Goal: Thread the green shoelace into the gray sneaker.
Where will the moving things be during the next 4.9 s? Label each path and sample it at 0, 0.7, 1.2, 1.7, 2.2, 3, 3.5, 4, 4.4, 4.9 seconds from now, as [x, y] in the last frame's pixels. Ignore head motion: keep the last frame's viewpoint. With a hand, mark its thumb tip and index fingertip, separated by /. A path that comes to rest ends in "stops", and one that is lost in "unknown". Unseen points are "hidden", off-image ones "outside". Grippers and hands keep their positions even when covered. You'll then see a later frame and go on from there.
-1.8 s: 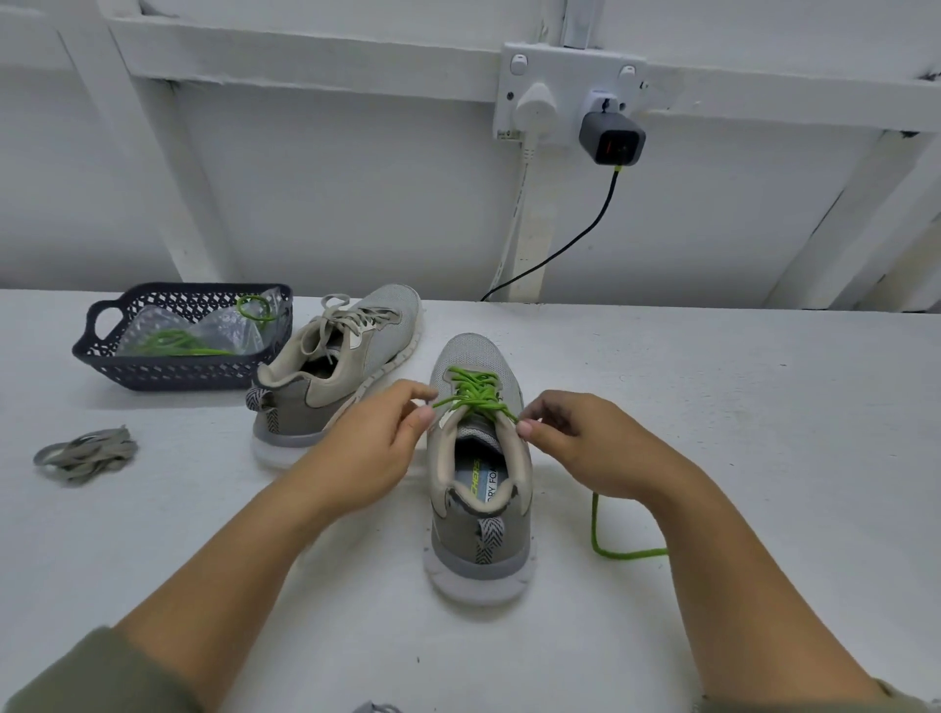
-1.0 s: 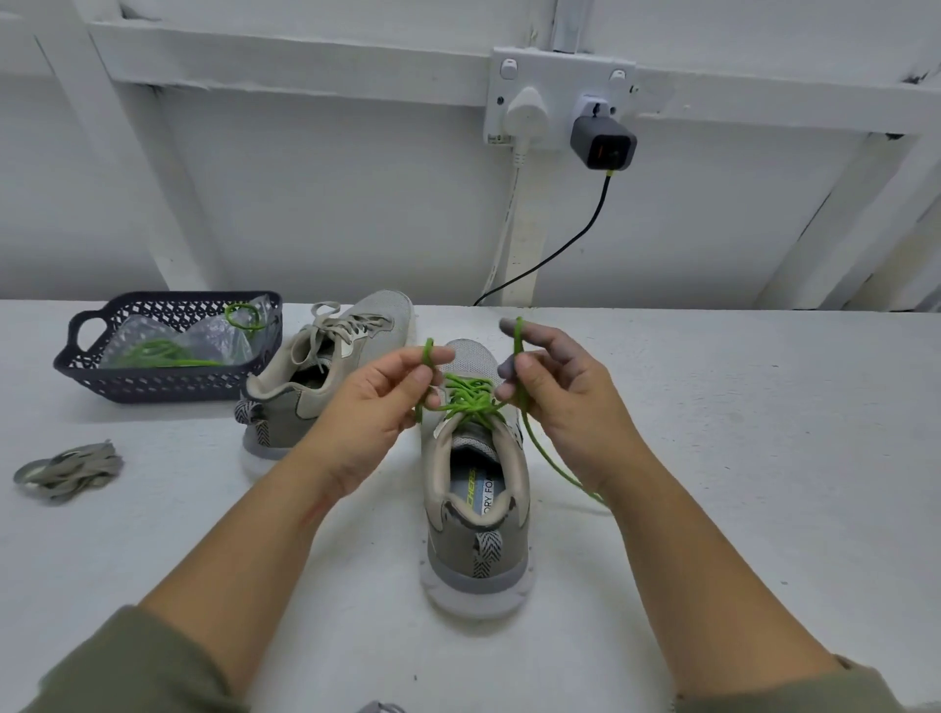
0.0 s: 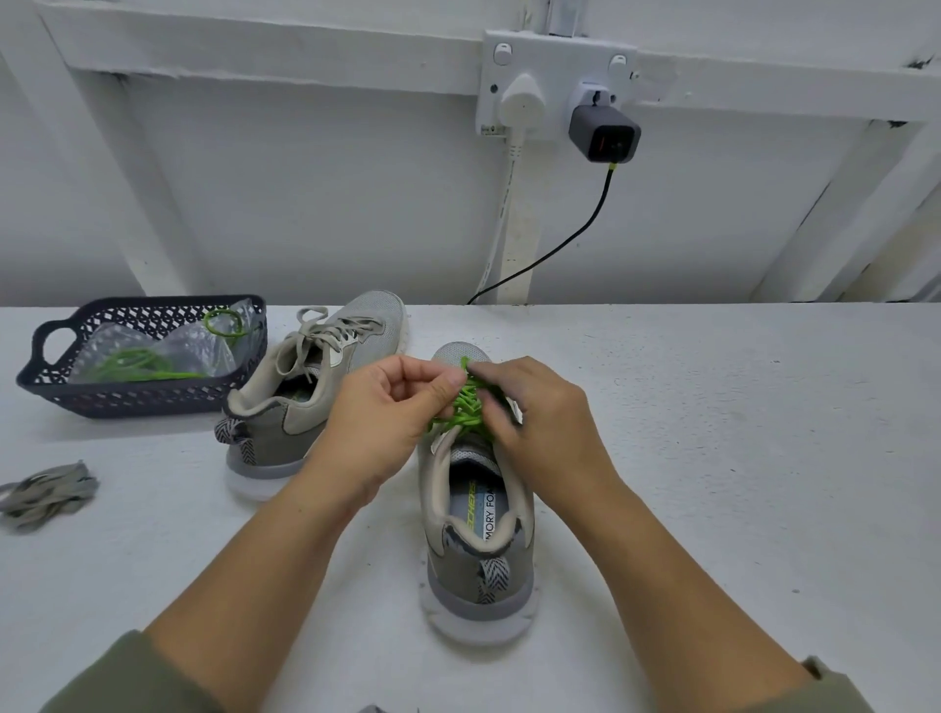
gray sneaker with green lace: [476, 497] [476, 497] [476, 497] [476, 497] [476, 497] [476, 496] [476, 499] [475, 498] [471, 481] [482, 382]
green shoelace: [466, 403] [478, 413] [470, 416] [472, 413] [471, 414] [474, 427] [468, 434] [475, 334] stops
left hand: [463, 376]/[453, 373] [470, 383]/[471, 392] [414, 419]/[399, 432] [428, 398]/[457, 377] [449, 390]/[426, 437] [468, 472]/[424, 450] [415, 510]/[410, 493] [412, 493]/[417, 460] [419, 500]/[428, 456] [433, 397]/[441, 368]
right hand: [485, 390]/[470, 360] [480, 396]/[485, 379] [564, 423]/[565, 433] [528, 449]/[507, 414] [489, 442]/[512, 446] [490, 488]/[534, 469] [479, 409]/[474, 413] [483, 479]/[524, 463] [501, 454]/[515, 450] [506, 348]/[512, 353]

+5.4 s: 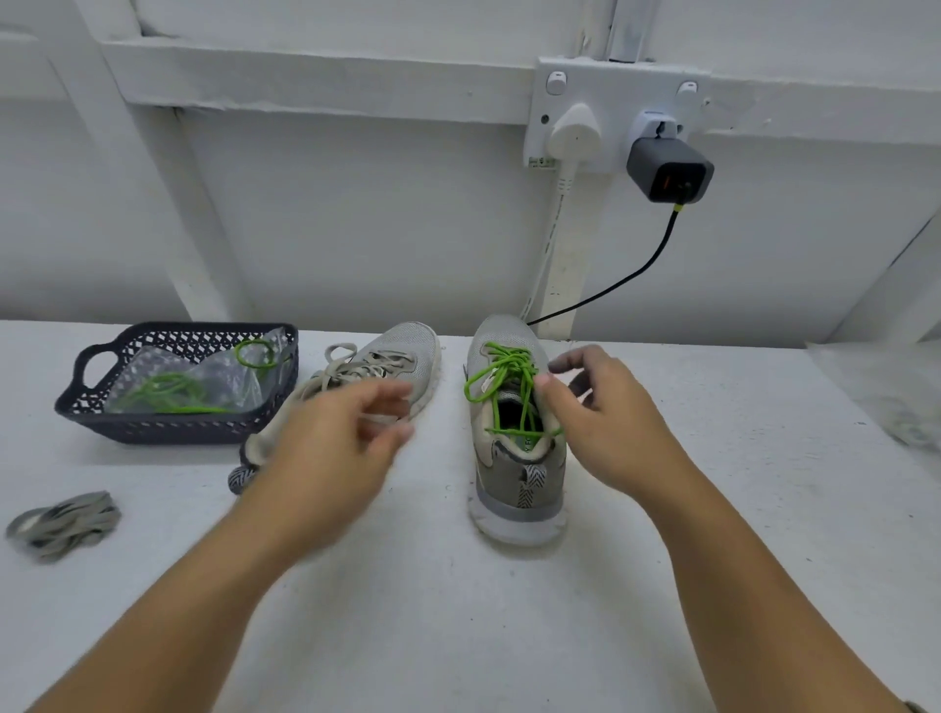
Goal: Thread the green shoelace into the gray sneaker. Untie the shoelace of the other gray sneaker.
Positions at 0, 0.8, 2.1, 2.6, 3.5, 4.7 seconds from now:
gray sneaker with gray lace: [347, 391] [345, 435] [368, 576] stops
gray shoelace: [362, 366] [362, 366] [387, 471] [398, 483] [405, 467] [396, 465]
left hand: [406, 423]/[415, 385] [280, 416]/[280, 417] [345, 504]/[349, 498] [348, 505]/[346, 508] [363, 501]/[357, 498] [334, 508]/[331, 496]
right hand: [538, 370]/[546, 369] [331, 411]/[363, 390] [359, 517]/[367, 520] [447, 537]/[449, 483] [429, 469]/[426, 460] [434, 499]/[445, 525]

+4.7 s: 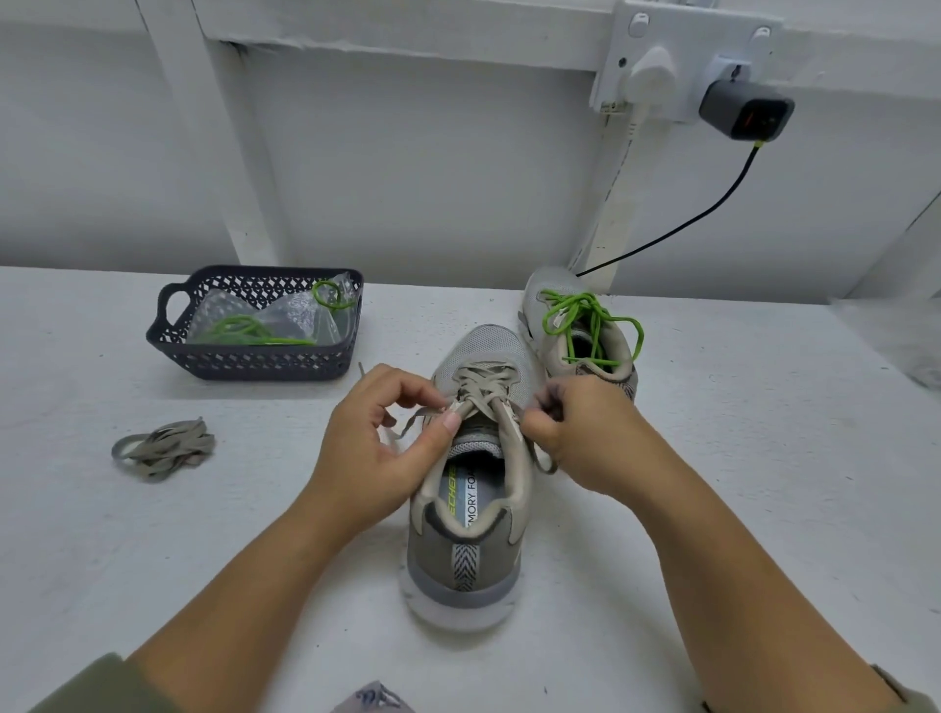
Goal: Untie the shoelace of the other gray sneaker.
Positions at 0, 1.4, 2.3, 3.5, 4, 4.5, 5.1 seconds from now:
gray shoelace: [482, 390] [484, 387] [474, 391] [482, 385] [471, 382] [471, 391] [463, 384]
left hand: [453, 412]/[444, 405] [448, 410]/[437, 427] [455, 412]/[441, 428] [431, 381]/[443, 378] [363, 342]/[384, 342] [390, 344]/[403, 351] [355, 353]/[356, 358]
right hand: [529, 414]/[543, 434] [515, 378]/[500, 357] [508, 367]/[478, 360] [500, 440]/[532, 430] [510, 431]/[559, 406] [505, 435]/[555, 410] [491, 445]/[557, 408]

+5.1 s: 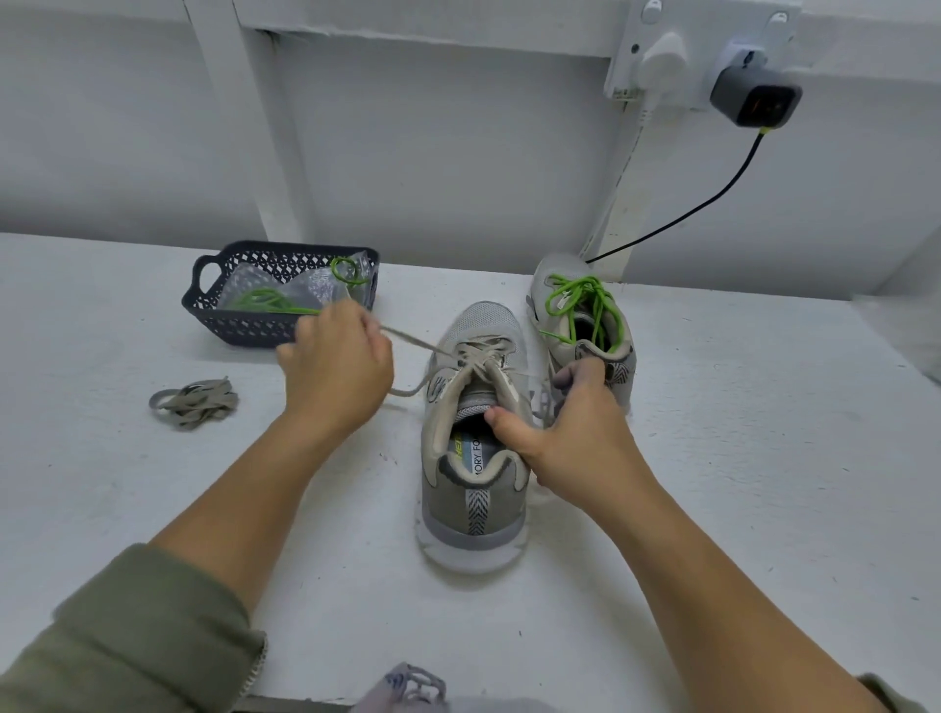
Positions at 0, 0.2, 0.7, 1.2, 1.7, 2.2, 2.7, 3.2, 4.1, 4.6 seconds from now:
gray shoelace: [465, 357] [468, 362] [490, 352] [471, 352] [470, 353] [468, 355] [485, 351] [471, 354] [477, 356] [479, 350]
left hand: [365, 324]/[366, 329] [360, 344]/[354, 311] [467, 338]/[466, 346] [434, 301]/[442, 316] [421, 312]/[439, 320] [402, 301]/[410, 305] [465, 334]/[481, 338] [405, 319]/[399, 320] [468, 381]/[454, 391] [440, 369]/[430, 384]
right hand: [482, 410]/[549, 381] [486, 409]/[544, 397] [498, 396]/[526, 407] [503, 395]/[532, 409] [504, 397]/[530, 409] [502, 397]/[530, 409] [503, 394]/[529, 406] [499, 378]/[527, 403] [504, 339]/[506, 345] [555, 347]/[538, 337]

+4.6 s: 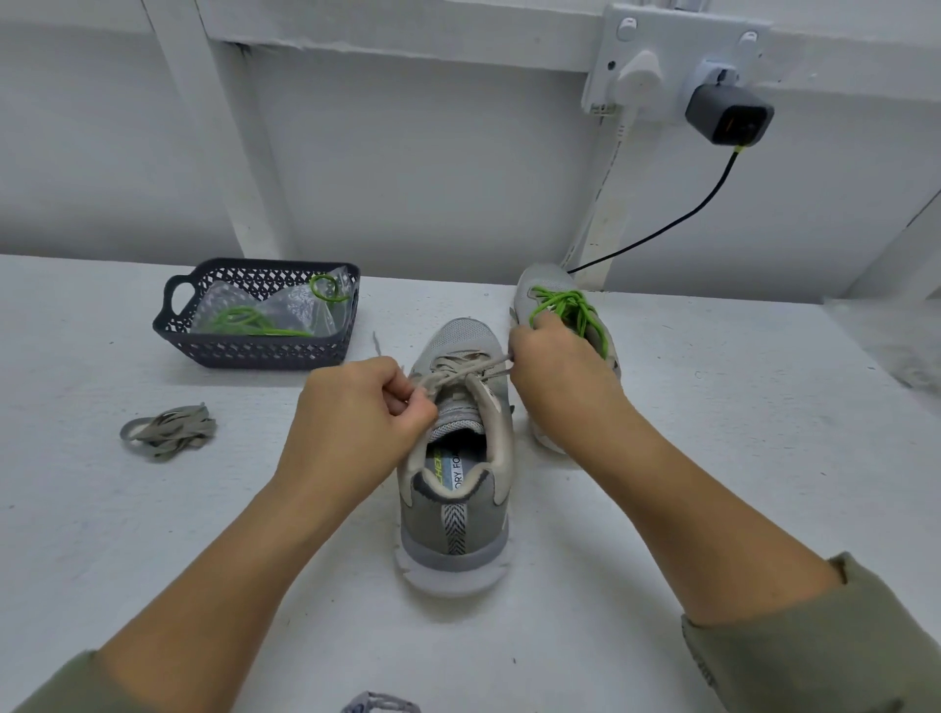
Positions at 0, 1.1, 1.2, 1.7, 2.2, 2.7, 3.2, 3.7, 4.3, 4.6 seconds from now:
left hand: [426, 393]/[416, 409] [435, 403]/[421, 415] [434, 405]/[423, 416] [432, 401]/[419, 417] [466, 374]/[470, 375] [461, 365]/[471, 362] [470, 362]/[474, 368] [428, 360]/[453, 323] [371, 324]/[369, 332] [471, 376]/[483, 374]
right hand: [541, 364]/[523, 354] [516, 361]/[505, 355] [567, 347]/[552, 330] [571, 342]/[564, 322] [491, 410]/[516, 402] [494, 412]/[512, 402] [493, 411]/[513, 401] [504, 402]/[524, 397] [501, 409]/[522, 408] [502, 409]/[522, 408]

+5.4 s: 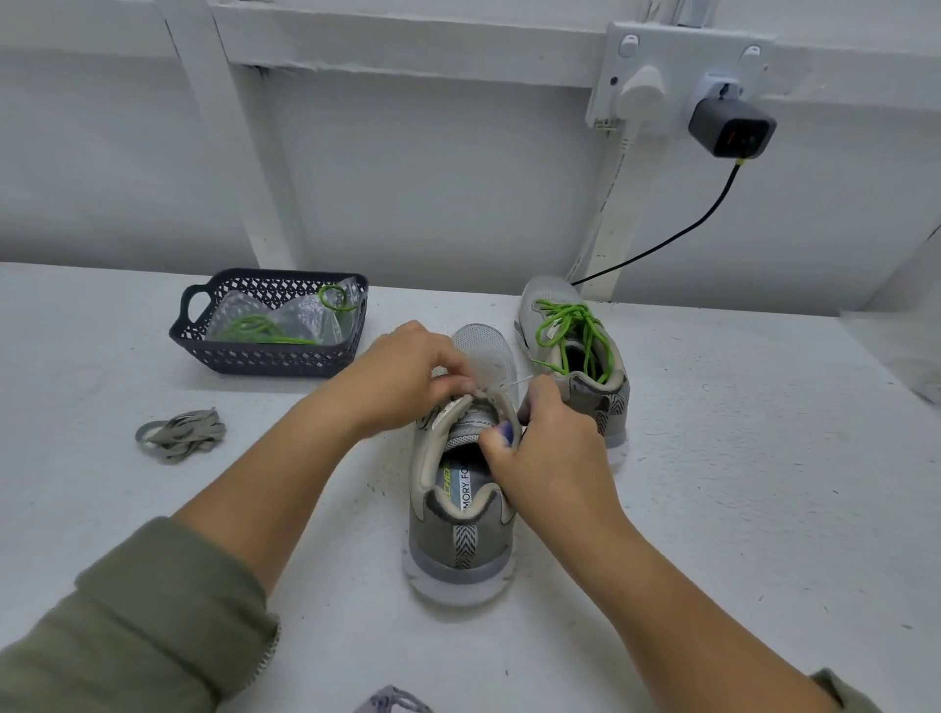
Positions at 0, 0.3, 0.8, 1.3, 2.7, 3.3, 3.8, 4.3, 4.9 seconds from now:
gray shoelace: [481, 387] [443, 384] [459, 377] [450, 384] [470, 379] [460, 383] [471, 380] [463, 380] [485, 379]
left hand: [478, 385]/[485, 386] [372, 337]/[368, 338] [439, 407]/[431, 425] [444, 414]/[424, 441] [444, 392]/[408, 426] [444, 396]/[413, 429] [440, 397]/[406, 430] [436, 397]/[407, 422] [473, 381]/[470, 383]
right hand: [502, 417]/[522, 417] [506, 417]/[526, 416] [483, 377]/[472, 373] [464, 371]/[455, 364] [565, 345]/[554, 343] [505, 373]/[495, 370] [564, 337]/[554, 325] [547, 327]/[518, 339] [474, 410]/[501, 411]

